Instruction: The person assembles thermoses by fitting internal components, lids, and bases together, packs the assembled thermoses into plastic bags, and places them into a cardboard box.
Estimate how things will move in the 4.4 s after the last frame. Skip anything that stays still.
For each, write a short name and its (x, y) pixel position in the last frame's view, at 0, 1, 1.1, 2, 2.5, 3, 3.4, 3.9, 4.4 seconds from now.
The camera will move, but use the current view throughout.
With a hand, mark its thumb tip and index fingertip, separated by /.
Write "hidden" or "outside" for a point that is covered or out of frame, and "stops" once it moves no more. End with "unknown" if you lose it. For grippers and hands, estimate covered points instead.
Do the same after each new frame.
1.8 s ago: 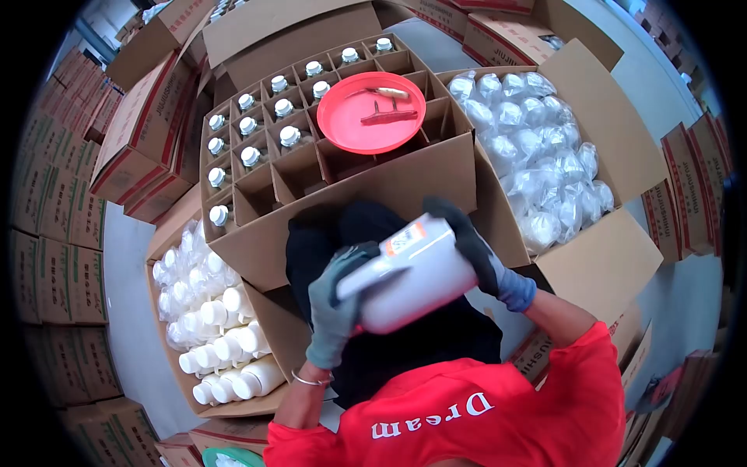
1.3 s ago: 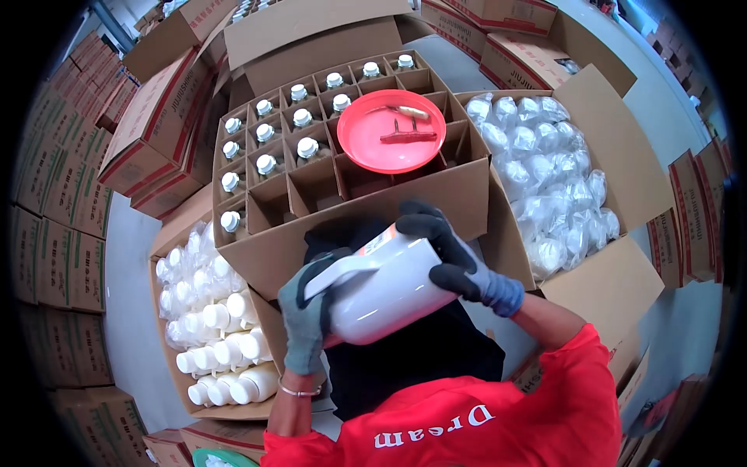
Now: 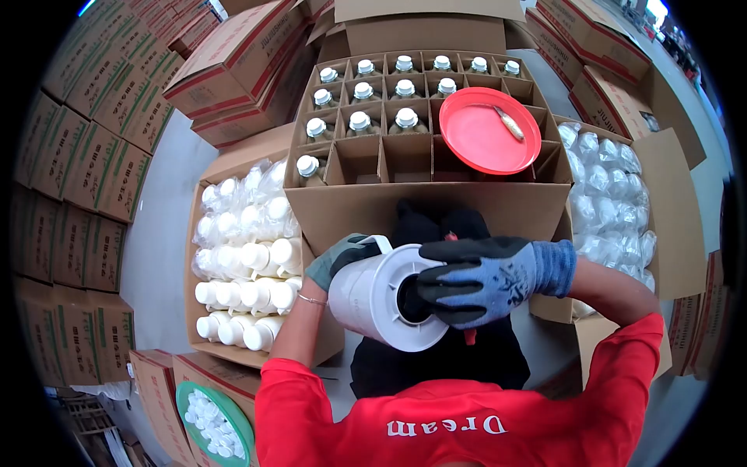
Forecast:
lavender thermos: (379, 297) (408, 257) (397, 247) (434, 333) (438, 335) (438, 335) (438, 335) (435, 337) (407, 346)
red two-pronged wrench: (469, 327) (495, 246) (515, 219) (497, 159) stops
clear plastic bag: hidden hidden hidden (585, 251) (545, 164) (419, 147) (406, 234) (436, 326) (396, 337)
left hand: (376, 253)/(385, 252) (357, 235)/(364, 222) (339, 222)/(341, 204) (434, 332)/(434, 294) (479, 275)/(481, 186) (406, 160)/(413, 156) (352, 259)/(351, 245) (404, 409)/(422, 399) (367, 353)/(360, 335)
right hand: (467, 312)/(443, 311) (486, 239)/(478, 255) (505, 217)/(499, 212) (572, 257)/(580, 260) (590, 72)/(570, 72) (411, 191)/(410, 125) (460, 219)/(457, 183) (477, 337)/(479, 311) (472, 391)/(458, 377)

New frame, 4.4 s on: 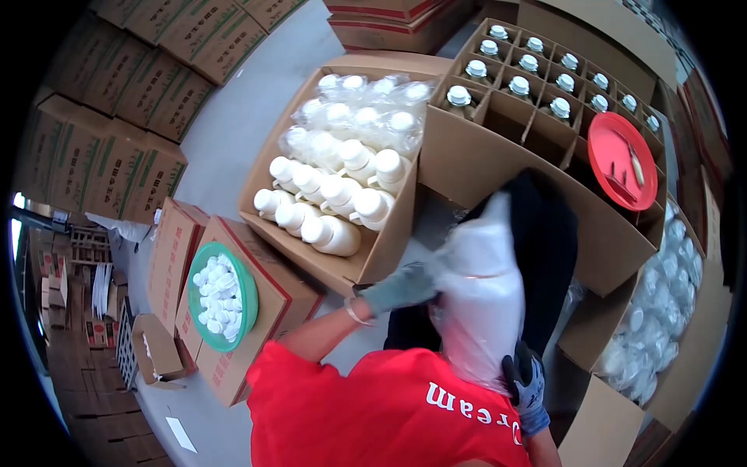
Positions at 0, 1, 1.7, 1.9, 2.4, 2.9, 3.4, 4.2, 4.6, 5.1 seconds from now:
lavender thermos: (480, 304) (355, 239) stops
clear plastic bag: (479, 290) (354, 236) (352, 243) stops
white thermos: (334, 236) (334, 236) (327, 228) (313, 209) (563, 253) (549, 290) (539, 289) (530, 283) stops
white thermos base ring: hidden hidden hidden hidden hidden (553, 255) (544, 256) (548, 159) (557, 195) (535, 154)
black screw plug: hidden hidden hidden hidden hidden (552, 256) (543, 256) (556, 171) (555, 195) (543, 169)
white thermos cup lid: (316, 231) (316, 231) (322, 225) (311, 185) (523, 324) (515, 336) (505, 335) (497, 333) stops
left hand: (441, 291)/(441, 272) (338, 253)/(336, 251) (311, 243)/(307, 228) (291, 217)/(290, 201) (485, 262)/(499, 236) (495, 213)/(518, 208) (489, 210)/(500, 209) (546, 147)/(567, 165) (556, 237)/(577, 199) (524, 139)/(550, 154)
right hand: (507, 378)/(507, 357) (470, 243)/(466, 214) (482, 242)/(480, 220) (477, 243)/(474, 221) (619, 229)/(603, 204) (597, 275)/(595, 261) (588, 277)/(597, 250) (568, 189)/(582, 140) (570, 200)/(565, 164) (553, 184)/(562, 144)

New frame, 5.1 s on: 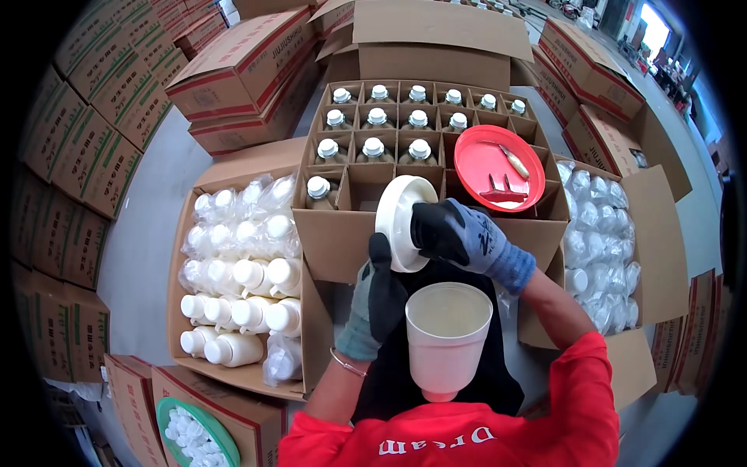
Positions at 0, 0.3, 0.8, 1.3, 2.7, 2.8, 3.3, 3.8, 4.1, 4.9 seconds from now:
white thermos: (447, 341) (447, 341) (443, 344) (442, 334) (426, 359) (421, 355) (394, 351) (382, 332) (361, 330) (403, 342)
white thermos base ring: (405, 223) (430, 230) (502, 164) (486, 168) stops
black screw plug: (420, 226) (426, 230) (461, 193) (489, 162) stops
glass liner with white stopper: (319, 190) (319, 190) (319, 190) (317, 189) hidden hidden (430, 348) (421, 313) (412, 331) hidden
white thermos cup lid: (440, 395) (440, 395) (435, 395) (446, 383) (446, 383) (446, 383) (446, 383) (446, 383) (447, 384) (448, 323)
left hand: (378, 240)/(415, 229) (438, 284)/(443, 243) (449, 298)/(456, 272) (327, 245)/(327, 226) (460, 357)/(461, 317) (459, 360)/(459, 319) (389, 363)/(379, 326) (381, 352)/(373, 322) (364, 352)/(359, 325) unknown
right hand: (430, 253)/(424, 211) (438, 236)/(422, 216) (433, 155)/(443, 140) (322, 195)/(307, 171) (464, 396)/(467, 367) (460, 386)/(462, 388) (461, 391)/(456, 320) (440, 363)/(446, 288) (431, 371)/(443, 315) (458, 368)/(483, 323)

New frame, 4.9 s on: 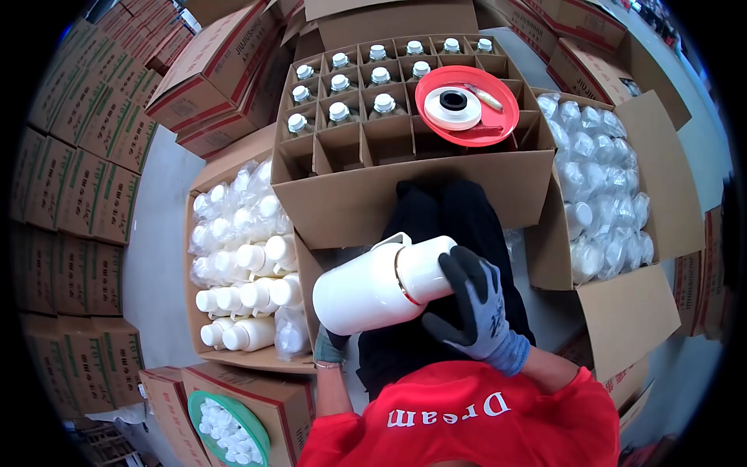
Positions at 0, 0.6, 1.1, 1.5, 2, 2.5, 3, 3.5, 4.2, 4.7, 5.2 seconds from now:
white thermos: (371, 290) (379, 273) (383, 262) (435, 290) (438, 291) (438, 291) (448, 306) (465, 322) (469, 294) (489, 272) (461, 238)
white thermos base ring: (453, 107) (453, 107) (453, 107) (449, 107) (407, 137) (426, 229) (444, 274) (503, 315) (520, 281) (530, 260) (502, 226)
black screw plug: (453, 100) (453, 100) (453, 100) (452, 100) (423, 136) (457, 194) (487, 256) (510, 313) hidden hidden hidden
white thermos cup lid: (428, 269) (440, 260) (457, 269) (446, 344) (447, 343) (447, 343) (452, 346) (430, 337) (399, 325) hidden hidden
right hand: (432, 313)/(446, 258) (466, 290)/(464, 226) (471, 256)/(455, 263) (463, 121)/(464, 104) (423, 145)/(408, 101) (458, 180)/(453, 176) (421, 236)/(405, 229) (506, 335)/(533, 313) (528, 269)/(528, 239) (522, 268)/(537, 215) (514, 190)/(493, 167)

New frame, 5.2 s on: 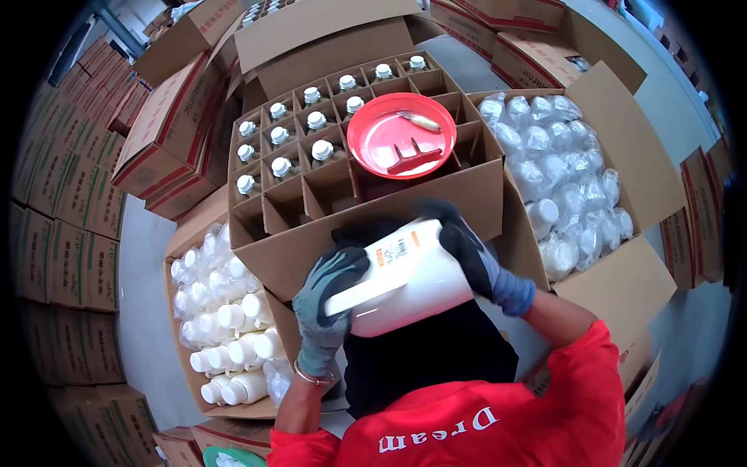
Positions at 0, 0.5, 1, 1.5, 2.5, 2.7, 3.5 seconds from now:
red two-pronged wrench: (414, 161) (403, 220) (387, 300) (396, 232) (398, 315) (396, 256) (429, 155)
white thermos: (406, 280) (340, 303) (341, 310) (338, 290) (347, 320) (335, 298) (397, 333)
white thermos base ring: (451, 257) (347, 275) (359, 293) (355, 266) (369, 308) (370, 282) hidden
black screw plug: hidden (347, 273) (343, 292) (357, 264) (358, 310) (366, 282) hidden
left hand: (350, 288)/(356, 265) (293, 289)/(302, 287) (308, 278)/(319, 278) (280, 294)/(287, 286) (318, 295)/(324, 292) (275, 292)/(282, 280) (395, 325)/(382, 272)
right hand: (439, 233)/(420, 207) (398, 149)/(389, 133) (376, 291)/(347, 291) (370, 246)/(364, 235) (390, 316)/(375, 309) (363, 268)/(369, 273) (444, 175)/(447, 153)

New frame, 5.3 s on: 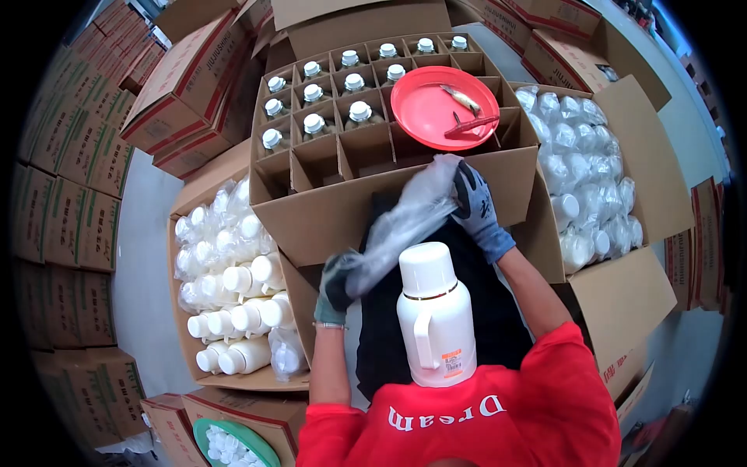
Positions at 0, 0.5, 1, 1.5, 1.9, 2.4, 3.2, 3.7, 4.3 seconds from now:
white thermos: (437, 320) (427, 315) (419, 327) (502, 201) (575, 179) (566, 206) stops
white thermos cup lid: (427, 269) (413, 265) (398, 275) (475, 151) (588, 159) (584, 167) (569, 198) stops
clear plastic bag: (403, 222) (440, 311) (442, 328) (512, 203) (572, 184) (566, 207) stops
lavender thermos: (564, 210) (564, 210) (570, 209) (578, 195) (674, 236) (573, 218) (438, 297) (434, 293) (426, 292)
lavender thermos base ring: hidden hidden hidden hidden hidden hidden (436, 251) (431, 245) (383, 176)
left hand: (341, 265)/(355, 254) (399, 400)/(406, 387) (381, 341)/(380, 334) (480, 236)/(481, 221) (578, 206)/(575, 204) (540, 163)/(548, 165) (368, 254)/(380, 238) (383, 283)/(384, 233) (392, 218)/(387, 187)
right hand: (446, 206)/(450, 171) (487, 339)/(485, 313) (572, 235)/(572, 224) (578, 227)/(577, 221) (659, 269)/(665, 268) (571, 287)/(579, 263) (478, 261)/(466, 243) (475, 243)/(468, 210) (411, 202)/(400, 152)

